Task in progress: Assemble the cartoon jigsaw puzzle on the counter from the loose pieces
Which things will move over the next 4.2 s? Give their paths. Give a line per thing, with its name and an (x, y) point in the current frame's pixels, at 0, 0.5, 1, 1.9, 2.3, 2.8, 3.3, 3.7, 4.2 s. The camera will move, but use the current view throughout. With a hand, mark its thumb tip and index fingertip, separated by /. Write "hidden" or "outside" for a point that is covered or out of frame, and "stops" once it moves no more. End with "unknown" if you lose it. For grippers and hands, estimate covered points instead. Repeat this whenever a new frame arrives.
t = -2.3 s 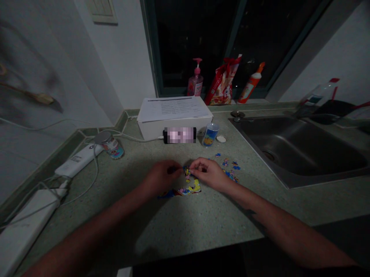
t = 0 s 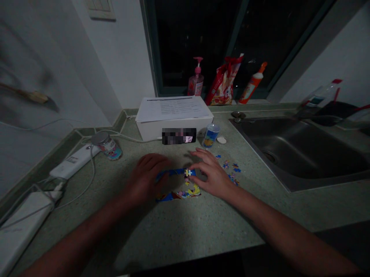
yellow and blue jigsaw piece: (188, 173) (187, 182) stops
left hand: (165, 172)/(172, 165) (172, 185)/(178, 181) (180, 193)/(180, 188) (181, 195)/(181, 191) (182, 200)/(187, 192) (183, 204)/(188, 194) (183, 204)/(188, 191) (158, 165)/(157, 153) (146, 153)/(145, 150)
right hand: (190, 176)/(189, 170) (191, 185)/(189, 180) (192, 188)/(189, 184) (192, 191)/(189, 185) (193, 187)/(191, 187) (192, 187)/(190, 188) (193, 185)/(191, 188) (207, 160)/(203, 157) (218, 152)/(215, 149)

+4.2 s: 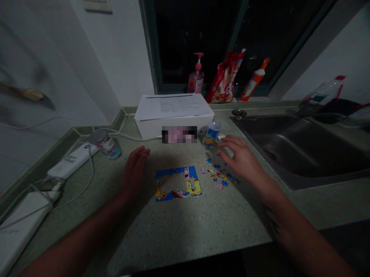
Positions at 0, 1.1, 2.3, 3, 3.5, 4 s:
right hand: (219, 150)/(216, 147) (218, 156)/(213, 157) (215, 170)/(209, 172) (210, 173)/(210, 171) (210, 173)/(208, 169) (212, 172)/(207, 169)

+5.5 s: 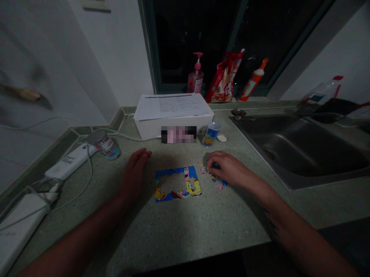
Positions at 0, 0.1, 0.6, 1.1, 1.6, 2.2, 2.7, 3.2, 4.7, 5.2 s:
yellow cartoon face jigsaw piece: (209, 171) (210, 171) (199, 178) (193, 182) (193, 183) stops
right hand: (210, 169)/(208, 170) (211, 168)/(208, 170) (201, 175)/(202, 177) (193, 184)/(194, 184) (194, 184)/(193, 184) (195, 182)/(193, 183) (196, 186)/(194, 188) (195, 184)/(194, 187) (221, 163)/(219, 165) (220, 177)/(218, 175)

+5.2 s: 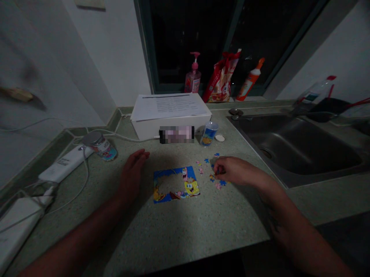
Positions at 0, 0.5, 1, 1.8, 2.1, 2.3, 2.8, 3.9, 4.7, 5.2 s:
brown and yellow jigsaw piece: hidden (211, 171) (211, 171) (211, 171) (211, 171) (211, 171) (206, 170) (180, 186) (176, 185) (184, 177)
left hand: (145, 155)/(145, 152) (145, 155)/(145, 151) (145, 155)/(145, 151) (145, 155)/(145, 151) (145, 155)/(145, 151) (145, 155)/(145, 151) (145, 155)/(146, 151) (176, 187)/(176, 191) (177, 183)/(174, 190) (163, 167)/(164, 170)
right hand: (218, 177)/(216, 175) (217, 173)/(209, 174) (215, 173)/(211, 173) (213, 173)/(213, 173) (214, 173)/(212, 172) (214, 173)/(212, 172) (212, 171)/(209, 172) (185, 186)/(183, 186) (182, 188)/(179, 183) (189, 179)/(186, 176)

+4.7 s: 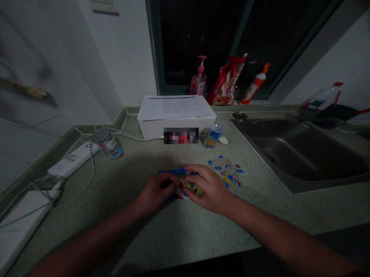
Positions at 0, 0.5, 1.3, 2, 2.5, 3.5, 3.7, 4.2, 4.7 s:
brown and yellow jigsaw piece: (181, 185) (188, 178) (195, 180) stops
left hand: (181, 183)/(178, 190) (168, 166)/(169, 170) (164, 164)/(165, 166) (164, 164)/(165, 167) (164, 164)/(166, 167) (164, 165)/(166, 167) (163, 165)/(165, 167) (162, 163)/(164, 166) (153, 156)/(155, 160)
right hand: (186, 188)/(183, 183) (192, 180)/(190, 176) (195, 183)/(194, 180) (196, 182)/(193, 181) (198, 181)/(191, 184) (200, 179)/(194, 183) (200, 179)/(194, 183) (214, 160)/(208, 157) (214, 158)/(210, 158)

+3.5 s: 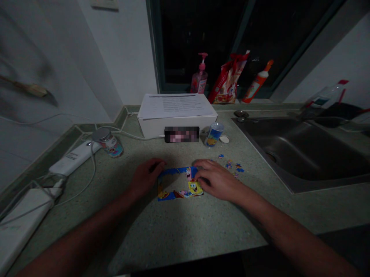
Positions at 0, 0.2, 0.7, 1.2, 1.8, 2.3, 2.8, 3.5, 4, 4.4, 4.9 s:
left hand: (164, 163)/(166, 166) (164, 163)/(165, 166) (162, 162)/(164, 164) (154, 155)/(156, 158) stops
right hand: (200, 178)/(194, 182) (200, 178)/(194, 182) (214, 158)/(209, 156) (215, 157)/(211, 157) (205, 174)/(204, 170) (209, 171)/(202, 171) (213, 170)/(206, 170) (209, 172)/(204, 168) stops

